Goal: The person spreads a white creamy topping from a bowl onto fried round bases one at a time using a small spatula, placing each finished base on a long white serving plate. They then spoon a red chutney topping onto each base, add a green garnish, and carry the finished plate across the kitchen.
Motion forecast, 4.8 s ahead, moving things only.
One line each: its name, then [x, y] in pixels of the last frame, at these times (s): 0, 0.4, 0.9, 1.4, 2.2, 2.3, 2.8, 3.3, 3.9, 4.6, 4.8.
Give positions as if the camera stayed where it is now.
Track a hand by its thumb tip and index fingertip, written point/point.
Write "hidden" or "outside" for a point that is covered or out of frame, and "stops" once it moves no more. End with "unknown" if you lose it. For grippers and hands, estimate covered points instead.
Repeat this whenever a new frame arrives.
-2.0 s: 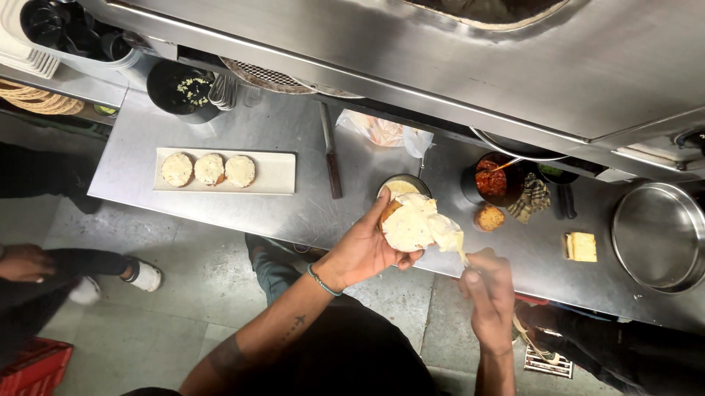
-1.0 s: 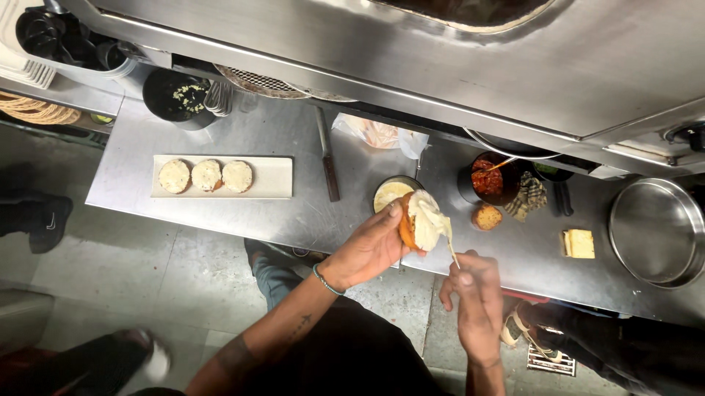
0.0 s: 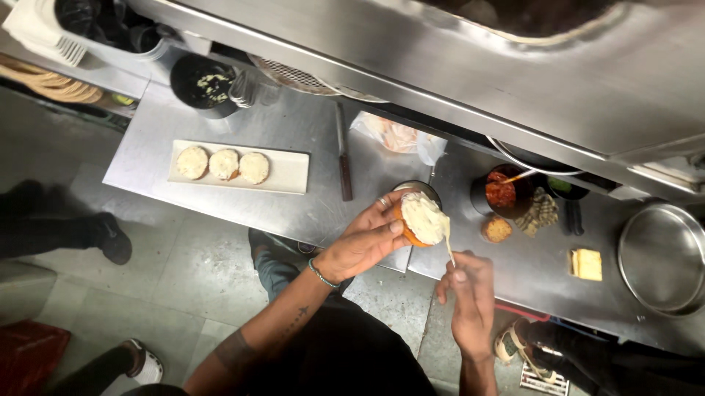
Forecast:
fried round base with white cream: [421, 220] [392, 205] [295, 171] [360, 194] stops
cream-coated metal spoon: [447, 240] [448, 234] [419, 227] [412, 225] [444, 176] stops
dark bowl of white cream: [416, 195] [416, 195] [416, 195] [411, 207] [453, 166] stops
long white serving plate: [239, 166] [239, 166] [239, 166] [239, 166] [239, 166] [239, 166] [239, 166] [239, 166] [239, 166] [300, 183] [327, 192]
long knife with wooden handle: [343, 155] [343, 155] [343, 155] [343, 155] [343, 155] [343, 155] [343, 155] [343, 155] [338, 124] [346, 133] [346, 133]
left hand: [399, 224]/[415, 192] [366, 217]/[359, 180] [297, 182]/[268, 163] [303, 200]/[265, 182] [242, 228]/[244, 223] [275, 226]/[286, 219] [371, 277]/[358, 254] [255, 228]/[253, 227] [220, 186]/[229, 149] [253, 208]/[256, 145] [279, 220]/[281, 158]
right hand: [460, 274]/[455, 258] [462, 279]/[457, 267] [427, 260]/[425, 254] [428, 241]/[416, 240] [447, 199]/[430, 197] [416, 225]/[407, 213] [403, 295]/[373, 266] [315, 239]/[324, 232] [327, 161]/[355, 166] [374, 275]/[386, 275] [412, 274]/[420, 272]

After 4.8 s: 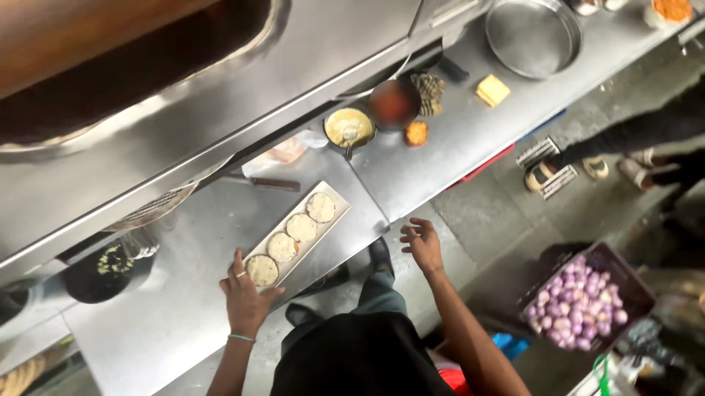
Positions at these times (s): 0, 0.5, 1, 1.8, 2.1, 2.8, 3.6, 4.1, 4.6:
dark bowl of red chutney: [393, 105] [403, 98] [421, 159] [410, 171] [411, 170] [411, 168] [406, 163] stops
chutney-stained metal spoon: [398, 88] [398, 88] hidden hidden [425, 164] [419, 172] [427, 174] [425, 170] [424, 168]
left hand: [283, 293]/[236, 253] [325, 287]/[265, 304] [324, 258]/[297, 257] [395, 230]/[385, 223] [393, 190]/[376, 187] [419, 197]/[385, 184] [368, 151]/[358, 133] [319, 221]/[310, 211] [332, 240]/[326, 232]
right hand: [406, 224]/[410, 217] [403, 107]/[399, 115] [441, 170]/[434, 175] [400, 154]/[404, 147] [440, 165]/[435, 158] [430, 167]/[426, 165] [446, 170]/[440, 169] stops

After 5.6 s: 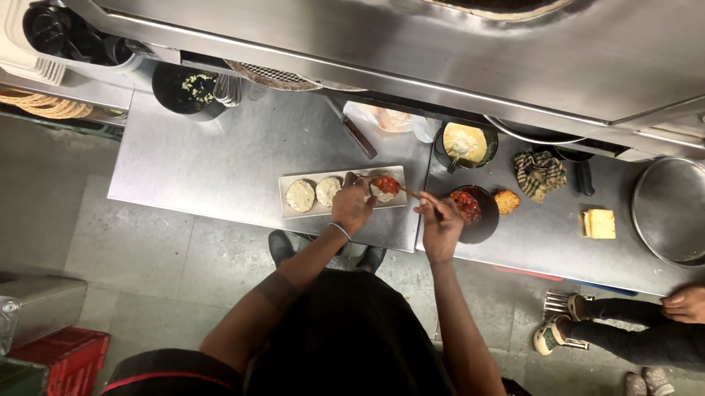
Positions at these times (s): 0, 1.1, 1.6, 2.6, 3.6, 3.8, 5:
chutney-stained metal spoon: [407, 190] [402, 196] [426, 204] [416, 205] [464, 214] [485, 222] [469, 223]
left hand: [375, 198]/[370, 178] [376, 201]/[379, 175] [376, 200]/[371, 184] [374, 214]/[374, 187] [369, 211]/[365, 191] [412, 229]/[412, 205] [429, 236]/[428, 202]
right hand: [423, 201]/[422, 192] [412, 211]/[412, 202] [439, 215]/[442, 207] [430, 220]/[433, 211] [482, 236]/[484, 228] [498, 232]/[501, 225] [488, 234]/[483, 228]

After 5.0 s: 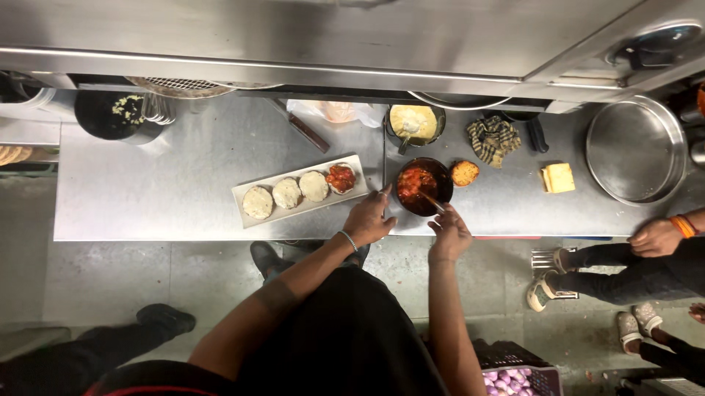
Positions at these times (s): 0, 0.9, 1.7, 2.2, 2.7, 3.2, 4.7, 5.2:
chutney-stained metal spoon: [431, 199] [373, 187] [323, 195] [340, 198] [330, 191] [331, 192] [437, 208] [436, 204]
left hand: [394, 219]/[388, 186] [308, 209]/[295, 196] [307, 201]/[298, 189] [305, 201]/[300, 195] [303, 206]/[299, 199] [300, 205]/[289, 184] [381, 227]/[370, 193] [312, 235]/[308, 221]
right hand: [451, 207]/[446, 201] [406, 201]/[403, 191] [333, 210]/[330, 199] [353, 209]/[352, 200] [343, 202]/[341, 192] [348, 200]/[345, 192] [454, 213]/[448, 208] [455, 217]/[454, 205]

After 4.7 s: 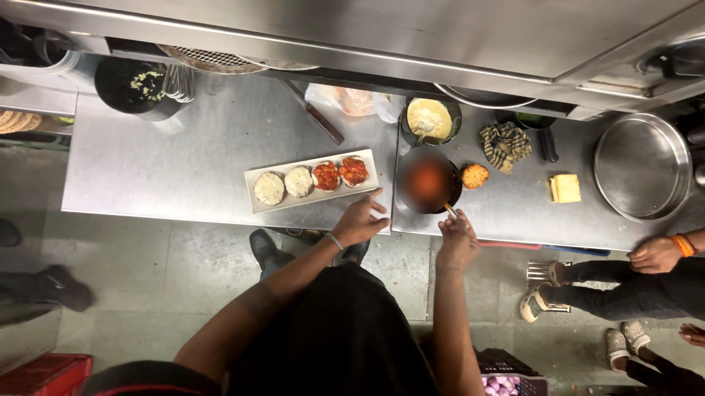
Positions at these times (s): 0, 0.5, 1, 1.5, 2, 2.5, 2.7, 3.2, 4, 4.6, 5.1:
chutney-stained metal spoon: [447, 207] [447, 202] [366, 186] [300, 185] [300, 183] [301, 188] [307, 188] [301, 189] [301, 176] [376, 183] [441, 192]
left hand: [391, 221]/[382, 187] [322, 223]/[318, 210] [291, 204]/[282, 194] [296, 197]/[282, 183] [292, 194]/[286, 177] [291, 194]/[288, 176] [291, 194]/[284, 175] [290, 195]/[281, 172] [296, 209]/[291, 190] [294, 212]/[285, 190] [405, 222]/[399, 181]
right hand: [464, 212]/[458, 207] [465, 216]/[464, 205] [390, 197]/[388, 188] [314, 192]/[312, 183] [311, 194]/[309, 184] [316, 200]/[314, 189] [325, 200]/[324, 188] [318, 200]/[317, 190] [313, 182]/[310, 173] [396, 197]/[395, 188] [452, 204]/[452, 197]

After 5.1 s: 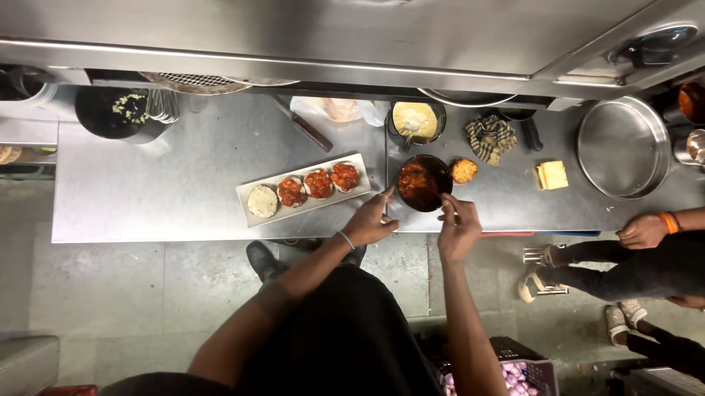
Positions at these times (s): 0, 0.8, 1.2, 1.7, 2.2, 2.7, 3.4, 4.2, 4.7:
chutney-stained metal spoon: [434, 190] [428, 201] [447, 201] [352, 192] [268, 194] [268, 194] [306, 215] [343, 235] [421, 209]
left hand: [402, 223]/[392, 182] [406, 228]/[394, 181] [351, 230]/[348, 207] [265, 218]/[246, 208] [263, 217]/[248, 202] [255, 223]/[250, 201] [244, 225]/[239, 205] [280, 221]/[279, 189] [243, 239]/[242, 212]
right hand: [447, 201]/[446, 194] [449, 205]/[442, 202] [465, 205]/[459, 199] [380, 194]/[378, 190] [274, 190]/[274, 182] [272, 194]/[276, 186] [291, 209]/[292, 203] [363, 274]/[361, 262] [429, 217]/[433, 212]

